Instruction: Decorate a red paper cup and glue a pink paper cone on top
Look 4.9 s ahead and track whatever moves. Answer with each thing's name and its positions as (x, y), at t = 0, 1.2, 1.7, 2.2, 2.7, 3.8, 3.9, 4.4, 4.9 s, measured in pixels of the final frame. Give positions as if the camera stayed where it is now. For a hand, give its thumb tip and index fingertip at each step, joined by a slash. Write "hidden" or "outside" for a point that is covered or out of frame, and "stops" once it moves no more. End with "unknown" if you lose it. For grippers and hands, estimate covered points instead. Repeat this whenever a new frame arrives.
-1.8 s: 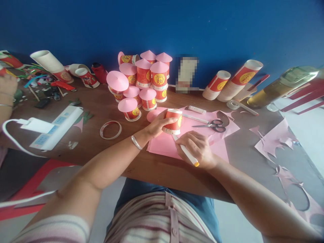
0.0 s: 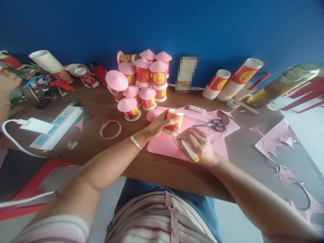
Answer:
left hand: (179, 120)/(181, 115) (178, 119)/(180, 115) (176, 116)/(177, 113) (175, 114)/(179, 110) stops
right hand: (181, 138)/(178, 142) (182, 140)/(179, 146) (179, 143)/(176, 148) (177, 144)/(174, 148) (176, 145)/(175, 149) (180, 139)/(178, 143) (180, 139)/(179, 142) (182, 137)/(180, 142) (182, 137)/(180, 140)

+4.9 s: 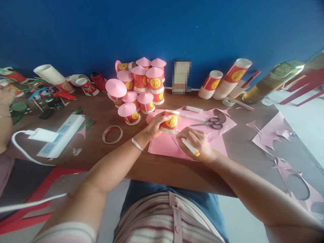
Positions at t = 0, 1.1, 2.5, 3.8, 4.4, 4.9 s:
white craft knife with orange end: (188, 145) (188, 147) (189, 145) (189, 152) (186, 150) (184, 149)
right hand: (181, 137)/(179, 140) (180, 137)/(179, 142) (182, 136)/(180, 139) (179, 143)/(176, 147) (176, 143)/(174, 146) (175, 141)/(173, 144)

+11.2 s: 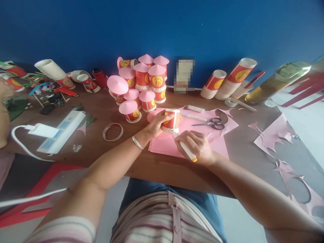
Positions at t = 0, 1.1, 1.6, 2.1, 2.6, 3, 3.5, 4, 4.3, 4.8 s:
red paper cup with gold emblem: (171, 121) (171, 121) (172, 119) (174, 121) (172, 118) (173, 115) (170, 116) (169, 115) (169, 114) (167, 110)
white craft knife with orange end: (187, 150) (186, 154) (185, 152) (182, 154) (181, 155) (182, 154) (181, 152) (180, 145) (184, 140) (195, 121)
left hand: (174, 114)/(177, 116) (174, 115)/(177, 117) (174, 113)/(177, 114) (177, 116)/(176, 119) (171, 110)/(176, 111) (169, 108)/(172, 110) (168, 107)/(172, 110) (166, 105)/(172, 106) (164, 104)/(173, 105) (161, 102)/(171, 105)
right hand: (180, 139)/(178, 143) (178, 143)/(176, 147) (176, 146)/(173, 149) (174, 148)/(171, 150) (172, 149)/(170, 149) (173, 150)/(169, 146) (173, 149)/(169, 144) (172, 143)/(170, 138) (177, 135)/(176, 130) (187, 117)/(181, 113)

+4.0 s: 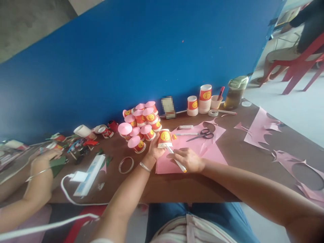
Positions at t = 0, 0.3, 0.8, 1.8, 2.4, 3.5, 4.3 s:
white craft knife with orange end: (177, 161) (180, 156) (183, 138) (187, 135) (190, 133) (176, 142) (181, 140)
left hand: (160, 132)/(166, 131) (159, 132)/(167, 130) (156, 131)/(166, 131) (166, 139)/(171, 134) (170, 140)/(172, 134) (176, 144)/(174, 135) (173, 142)/(173, 133)
right hand: (170, 161)/(168, 157) (174, 153)/(171, 149) (175, 137)/(172, 135) (180, 133)/(179, 134) (182, 131)/(181, 133) (171, 140)/(169, 141) (176, 137)/(174, 139)

